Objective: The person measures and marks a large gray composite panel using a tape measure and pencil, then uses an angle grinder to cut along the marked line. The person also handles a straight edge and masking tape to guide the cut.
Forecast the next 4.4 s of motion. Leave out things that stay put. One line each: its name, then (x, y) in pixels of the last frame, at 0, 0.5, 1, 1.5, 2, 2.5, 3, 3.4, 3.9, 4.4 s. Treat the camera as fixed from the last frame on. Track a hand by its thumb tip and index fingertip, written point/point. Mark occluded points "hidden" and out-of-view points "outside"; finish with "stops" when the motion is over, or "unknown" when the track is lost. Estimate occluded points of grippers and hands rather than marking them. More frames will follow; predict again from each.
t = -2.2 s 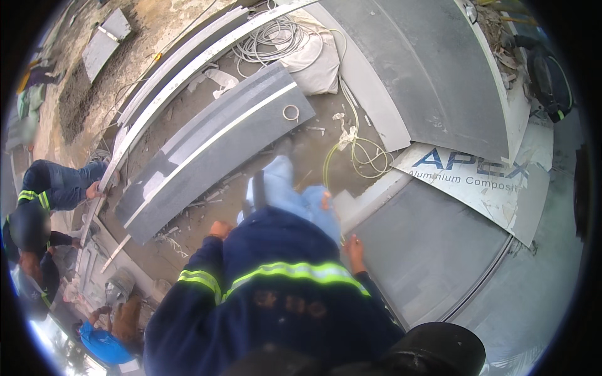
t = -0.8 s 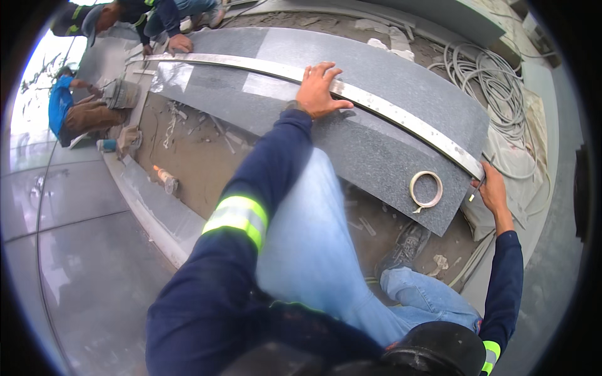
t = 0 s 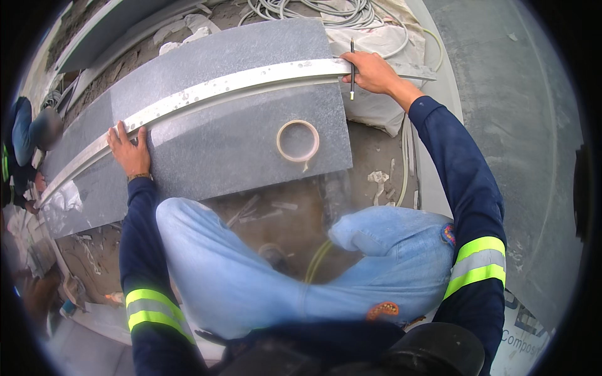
long aluminium straight edge: (141, 118) (138, 120) (134, 124) (102, 142) (104, 133) (140, 117) (125, 124) stops
black pencil: (353, 69) (350, 69) (351, 68) (360, 69) (363, 72) (400, 39) (312, 106) (247, 113) (255, 110) (328, 103)
right hand: (344, 77)/(343, 58) (336, 79)/(341, 56) (337, 78)/(341, 56) (350, 75)/(350, 53) (354, 76)/(355, 54) (381, 32)/(385, 26) (299, 105)/(296, 95) (243, 118)/(238, 110) (251, 111)/(249, 105) (323, 102)/(321, 95)

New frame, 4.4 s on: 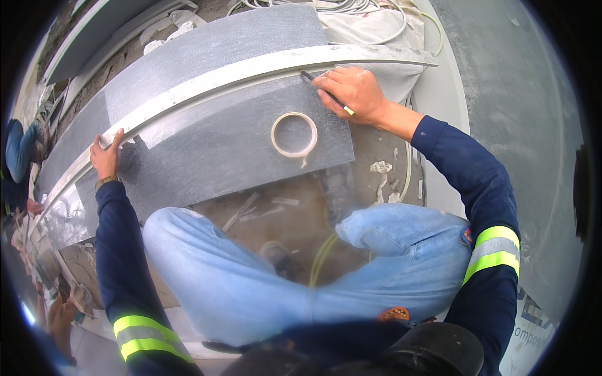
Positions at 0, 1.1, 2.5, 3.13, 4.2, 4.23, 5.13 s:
long aluminium straight edge: (122, 129) (105, 140) (91, 151) (99, 147) (88, 158) (88, 157) (94, 151)
black pencil: (327, 93) (140, 153) (162, 84) (149, 96) (75, 197) (76, 195) (90, 175)
left hand: (119, 133)/(96, 135) (136, 121)/(106, 128) (135, 121)/(110, 128) (137, 84)/(141, 93) (75, 203)/(77, 202) (75, 202)/(76, 201) (89, 181)/(91, 180)
right hand: (322, 92)/(320, 84) (137, 158)/(134, 150) (164, 98)/(157, 90) (152, 112)/(141, 102) (156, 113)/(146, 98) (155, 113)/(146, 99) (149, 115)/(146, 104)

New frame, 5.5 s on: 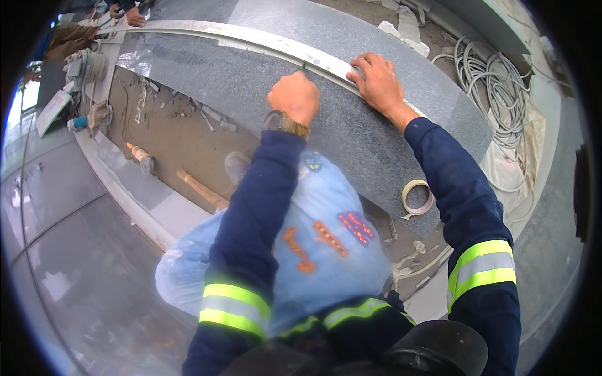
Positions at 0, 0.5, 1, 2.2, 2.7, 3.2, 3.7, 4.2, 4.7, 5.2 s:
long aluminium straight edge: (277, 44) (240, 28) (233, 23) (227, 40) (234, 51) (237, 50) (241, 48) (236, 38) (224, 35) (252, 39)
black pencil: (303, 70) (274, 30) (280, 19) (115, 135) (124, 40) (129, 36) (136, 38) (157, 38) (204, 43) (156, 146)
left hand: (306, 85)/(302, 85) (269, 40)/(263, 46) (276, 33)/(274, 37) (112, 141)/(116, 142) (121, 44)/(122, 45) (129, 38)/(129, 42) (135, 39)/(137, 40) (156, 40)/(158, 43) (204, 49)/(205, 55) (144, 147)/(151, 149)
right hand: (350, 74)/(353, 64) (356, 77)/(359, 65) (319, 62)/(305, 44) (323, 105)/(316, 70) (334, 98)/(327, 71) unknown

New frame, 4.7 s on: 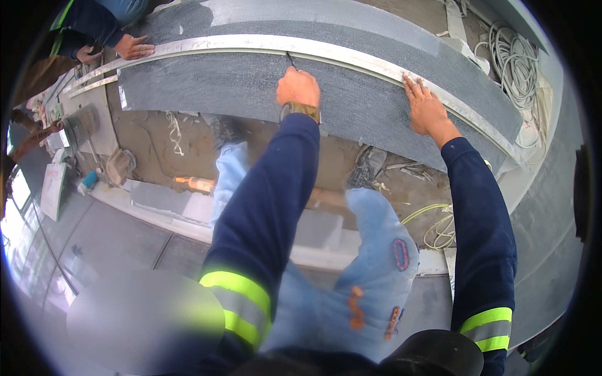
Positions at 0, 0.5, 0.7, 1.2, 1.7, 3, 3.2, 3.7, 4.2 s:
long aluminium straight edge: (306, 47) (353, 57) stops
black pencil: (293, 63) (298, 194) (289, 207) (350, 144) (452, 156) hidden hidden hidden hidden
orange angle grinder: (198, 184) (198, 184) (198, 184) (198, 184) (198, 184) (198, 184) (198, 184) (212, 175) (195, 199)
left hand: (301, 72)/(297, 77) (290, 202)/(290, 198) (276, 226)/(278, 218) (341, 164)/(339, 157) (334, 277)/(330, 258) (273, 262)/(265, 252) (239, 260)/(234, 252) (231, 251)/(236, 248) (222, 241)/(224, 237)
right hand: (420, 114)/(407, 81) (392, 119)/(394, 95) (399, 174)/(404, 160) (455, 157)/(462, 157) (451, 164)/(454, 163) (232, 147)/(233, 137) (201, 162)/(203, 157) (186, 167)/(188, 170) (182, 177)/(185, 170)

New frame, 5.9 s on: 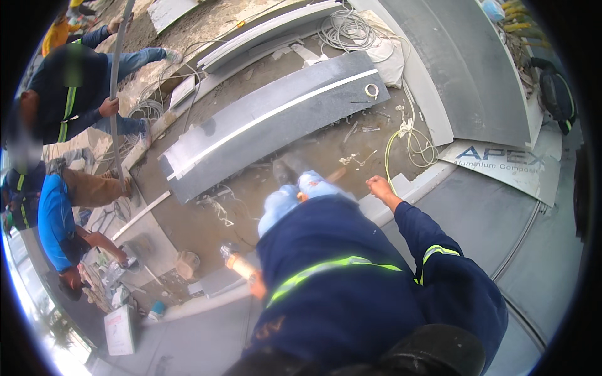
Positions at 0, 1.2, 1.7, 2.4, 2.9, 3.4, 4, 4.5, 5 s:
orange angle grinder: (242, 267) (320, 170) (344, 147) (372, 112) (328, 116) (292, 113) (290, 115) (287, 119) (287, 121)
black-framed safety glasses: hidden (499, 26) (499, 26) (507, 27) (444, 79) (364, 117) (358, 119) (362, 114) (365, 114)
left hand: (258, 272)/(256, 274) (336, 180)/(320, 184) (360, 166)/(341, 169) (384, 138)/(362, 132) (341, 128)/(328, 130) (302, 120)/(300, 122) (297, 122)/(296, 123) (297, 125)/(287, 131) (296, 126)/(284, 132)
right hand: (362, 180)/(364, 181) (430, 130)/(432, 131) (483, 60)/(476, 53) (494, 27)/(497, 31) (444, 94)/(447, 94) (375, 132)/(377, 129) (369, 133)/(372, 130) (372, 129)/(375, 126) (374, 129)/(377, 127)

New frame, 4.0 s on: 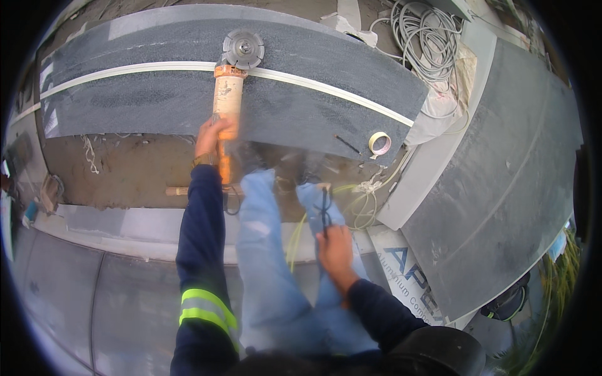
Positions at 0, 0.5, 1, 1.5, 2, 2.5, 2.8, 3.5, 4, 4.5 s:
orange angle grinder: (228, 99) (219, 98) (215, 101) (216, 107) stops
black-framed safety glasses: (325, 211) (338, 206) (341, 207) (346, 211) (345, 212) (347, 214) (353, 215) (358, 220) (333, 216) (284, 219)
left hand: (228, 120)/(229, 114) (228, 119)/(207, 113) (226, 119)/(201, 111) (254, 122)/(239, 103) (289, 98)/(265, 78) (289, 92)/(261, 71) (310, 97)/(284, 75) (352, 168)/(349, 156) (192, 168)/(183, 157) (136, 88)/(120, 82)
right hand: (319, 236)/(326, 232) (329, 229)/(336, 228) (331, 230)/(337, 229) (331, 233)/(338, 233) (330, 236)/(336, 236) (332, 236)/(338, 237) (336, 236)/(343, 237) (339, 238)/(344, 239) (318, 232)/(325, 233) (283, 235)/(292, 233)

